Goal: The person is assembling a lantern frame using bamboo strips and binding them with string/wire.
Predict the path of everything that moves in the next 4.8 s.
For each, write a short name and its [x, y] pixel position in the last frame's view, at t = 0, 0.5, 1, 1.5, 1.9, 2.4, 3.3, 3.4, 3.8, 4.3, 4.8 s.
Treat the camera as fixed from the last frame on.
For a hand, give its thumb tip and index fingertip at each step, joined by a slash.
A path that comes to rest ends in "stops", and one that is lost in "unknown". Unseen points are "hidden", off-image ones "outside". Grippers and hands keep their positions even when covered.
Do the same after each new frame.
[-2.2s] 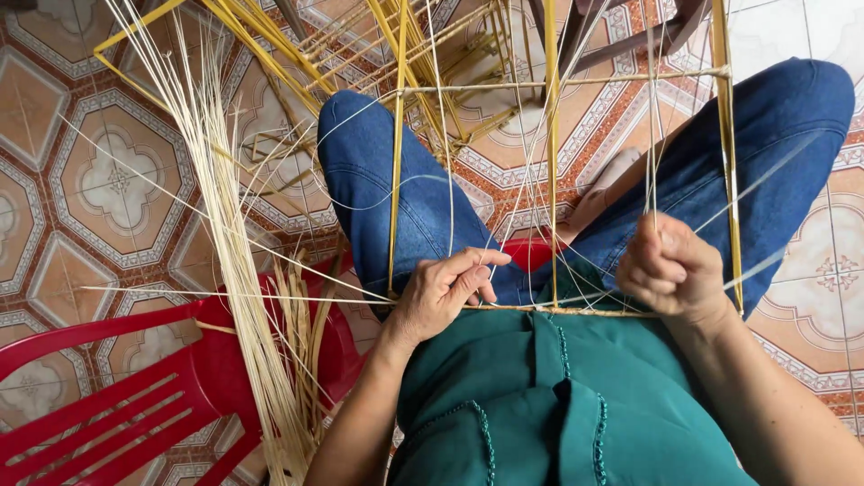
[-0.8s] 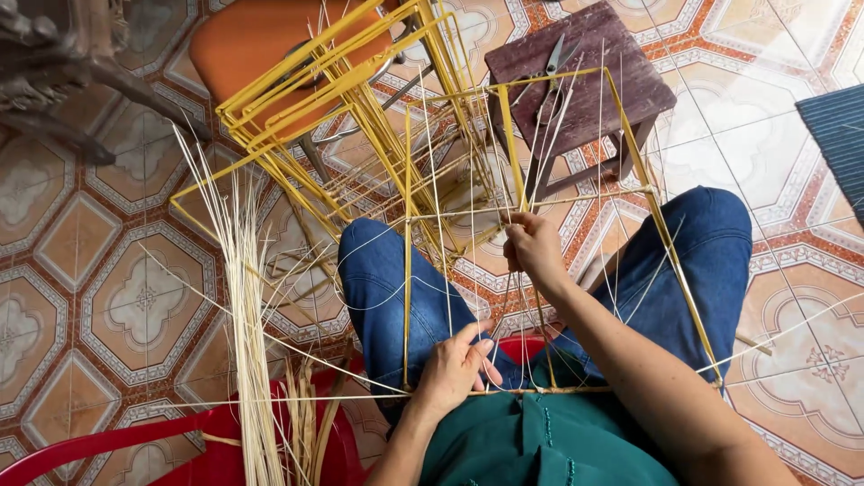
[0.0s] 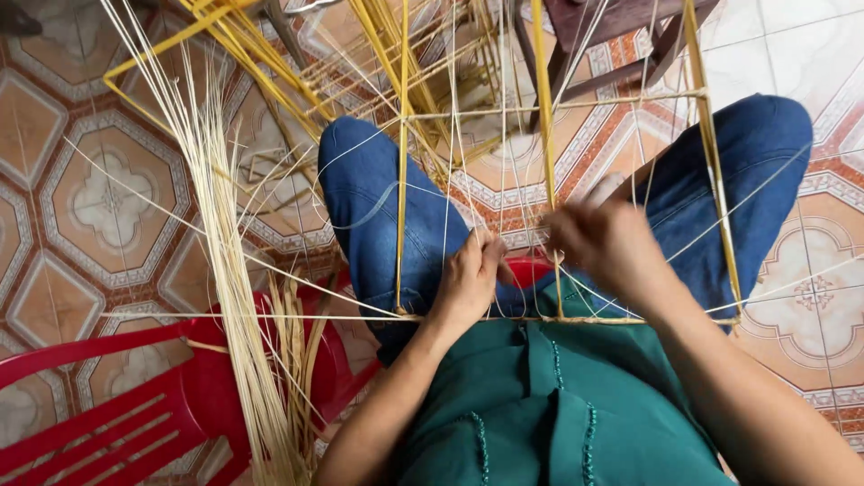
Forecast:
bunch of thin white bamboo strands: [527, 216] [526, 212] [511, 209] [510, 202] [512, 205] [512, 206] [519, 216] [519, 215] [517, 216] [520, 208] [521, 206]
left hand: [501, 241]/[499, 249] [464, 293]/[451, 290] [411, 294]/[395, 285] [443, 244]/[443, 253] [459, 238]/[452, 240] [482, 287]/[468, 274] [484, 237]/[481, 243] [483, 237]/[482, 243] [484, 228]/[481, 235] [478, 218]/[483, 221] [475, 215]/[482, 210]
right hand: [547, 226]/[548, 216] [517, 292]/[527, 286] [507, 288]/[496, 282] [506, 277]/[486, 265] [496, 278]/[491, 270] [490, 279]/[490, 270] [590, 230]/[619, 185] [592, 232]/[611, 196] [503, 286]/[496, 271] [500, 266]/[500, 264] [505, 259]/[503, 260]

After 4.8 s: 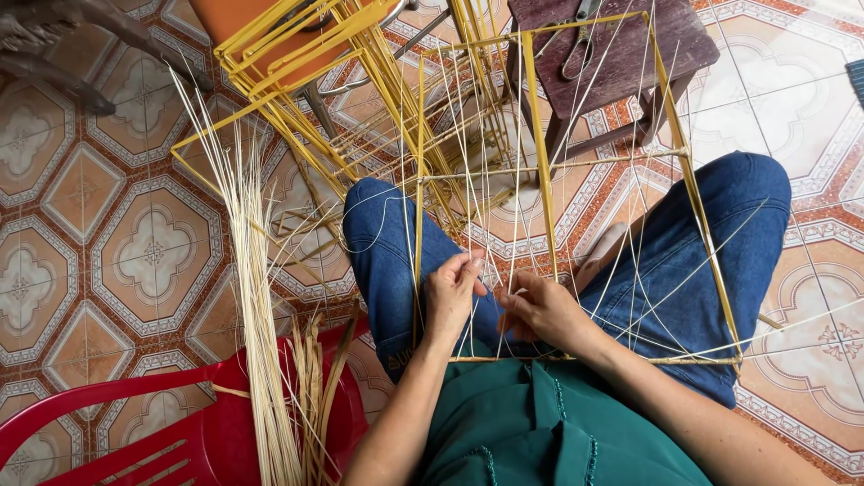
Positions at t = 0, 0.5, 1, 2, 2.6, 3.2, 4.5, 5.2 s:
bunch of thin white bamboo strands: [520, 250] [516, 258] [517, 260] [527, 251] [524, 250] [532, 237] [526, 246] [520, 243]
left hand: [477, 258]/[484, 253] [403, 285]/[420, 280] [349, 310]/[362, 300] [474, 227]/[488, 235] [456, 219]/[472, 224] [507, 204]/[524, 201] [458, 290]/[464, 292] [457, 205]/[457, 205]
right hand: [505, 299]/[504, 300] [532, 351]/[528, 363] [532, 365]/[519, 362] [513, 328]/[516, 340] [512, 339]/[518, 353] [485, 332]/[480, 344] [484, 327]/[482, 344] [486, 322]/[481, 335]

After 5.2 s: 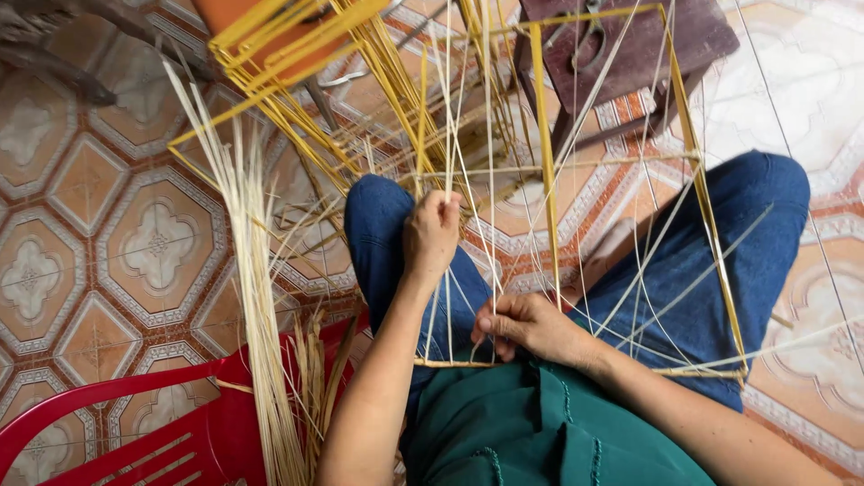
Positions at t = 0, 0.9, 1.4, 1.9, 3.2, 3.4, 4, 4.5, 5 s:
yellow rectangular lantern frame: [548, 167] [539, 181] [544, 175] [536, 167] [530, 188] [529, 188] [527, 175] [521, 184] [546, 184]
bunch of thin white bamboo strands: [520, 243] [540, 286] [549, 271] [522, 234] [538, 209] [537, 210] [539, 233] [501, 213] [551, 170]
left hand: [455, 203]/[455, 203] [500, 323]/[472, 275] [549, 335]/[533, 274] [496, 212]/[494, 212] [524, 217]/[518, 228] [527, 223]/[523, 228] [532, 249]/[532, 214] [512, 216]/[512, 226] [551, 232]/[545, 228]
right hand: [485, 324]/[480, 337] [627, 352]/[648, 323] [552, 314]/[545, 289] [569, 275]/[565, 281] [548, 207]/[543, 220] [550, 203]/[541, 210] [542, 287]/[528, 273] [661, 195]/[638, 209] [531, 154]/[548, 124]

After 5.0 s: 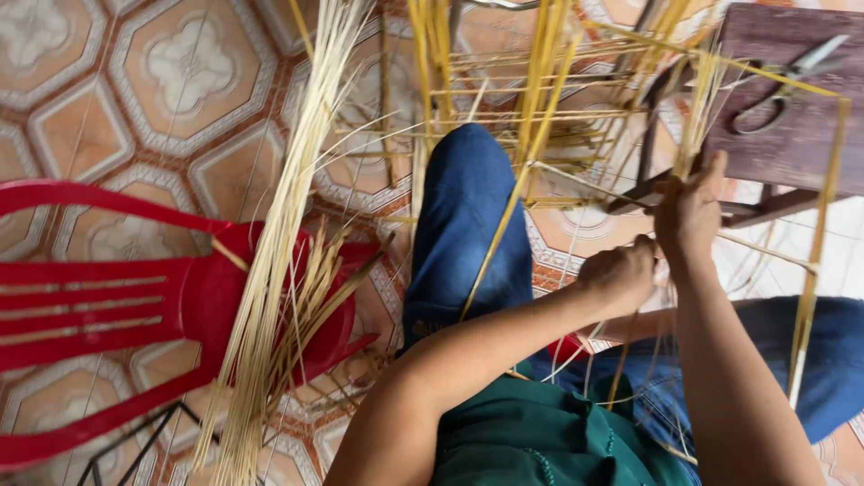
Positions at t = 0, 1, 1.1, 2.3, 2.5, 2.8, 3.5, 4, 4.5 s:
yellow rectangular lantern frame: [668, 213] [678, 197] [680, 199] [654, 220] [645, 215] [647, 219] [672, 212] stops
bunch of thin white bamboo strands: [679, 203] [661, 191] [662, 190] [703, 188] [718, 188] [757, 189] outside stops
flat tan binding strip: [231, 255] [229, 266] [232, 272] [504, 177] [633, 224] [650, 233] [694, 238] [693, 219] [671, 225]
left hand: [642, 260]/[635, 253] [239, 263]/[225, 277] [237, 275]/[232, 283] [479, 194]/[500, 193] [618, 231]/[637, 227] [638, 240]/[648, 243] [657, 253]/[667, 256] [693, 222]/[685, 210] [671, 226]/[661, 223]
right hand: [674, 177]/[708, 156] [672, 163]/[675, 173] [678, 165]/[675, 176] [667, 183]/[683, 173] [656, 182]/[699, 162] [667, 195]/[684, 179] [743, 214]/[725, 202] [696, 223]/[686, 210] [670, 221]/[664, 223]

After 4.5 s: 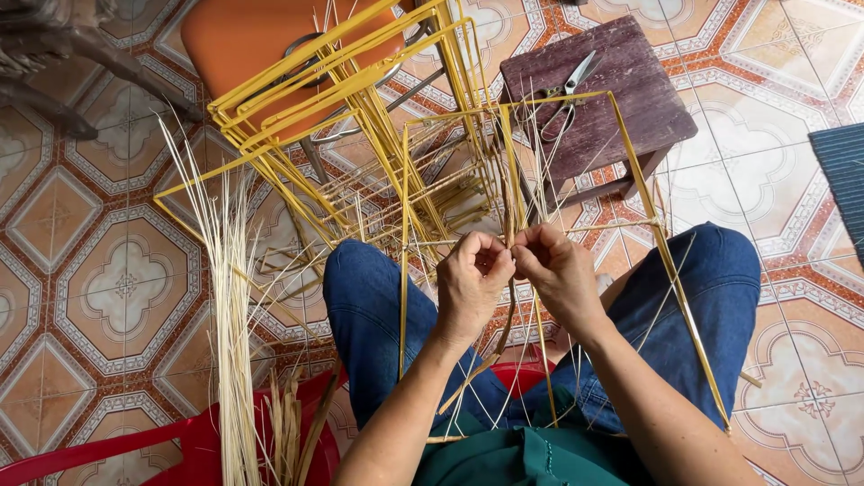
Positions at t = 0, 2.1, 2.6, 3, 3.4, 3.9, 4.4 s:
bunch of thin white bamboo strands: [540, 216] [540, 216] [528, 271] [528, 263] [523, 265] [524, 264] [523, 255]
flat tan binding strip: [510, 254] [768, 318] [645, 328] [641, 319] [641, 308] [641, 296] [594, 311]
left hand: [511, 254]/[505, 255] [349, 390]/[363, 388] [512, 288]/[492, 294] [534, 263]/[521, 266] [530, 259]/[522, 271] [531, 250]/[523, 260] [530, 254]/[514, 249]
right hand: [517, 246]/[516, 249] [832, 326]/[812, 330] [548, 285]/[542, 296] [534, 296]/[535, 286] [674, 225]/[671, 212] [536, 267]/[536, 279] [532, 250]/[524, 261]

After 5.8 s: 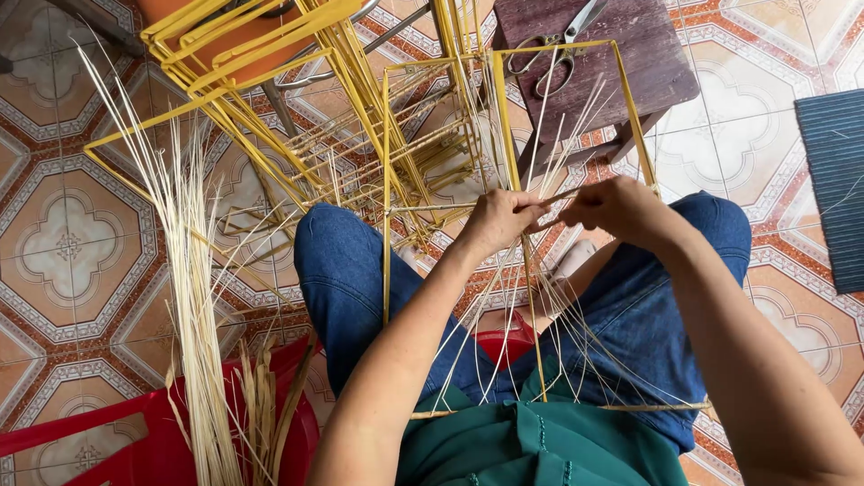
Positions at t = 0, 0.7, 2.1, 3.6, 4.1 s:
flat tan binding strip: [556, 200] [544, 219] [526, 263] [564, 208] [521, 208]
left hand: [543, 209]/[545, 210] [535, 218]/[536, 215] [501, 249]/[490, 252] [530, 212]/[535, 217] [521, 220]/[511, 198]
right hand: [566, 216]/[568, 219] [552, 220]/[554, 210] [549, 195]/[556, 195] [592, 202]/[594, 193] [534, 210]/[537, 204]

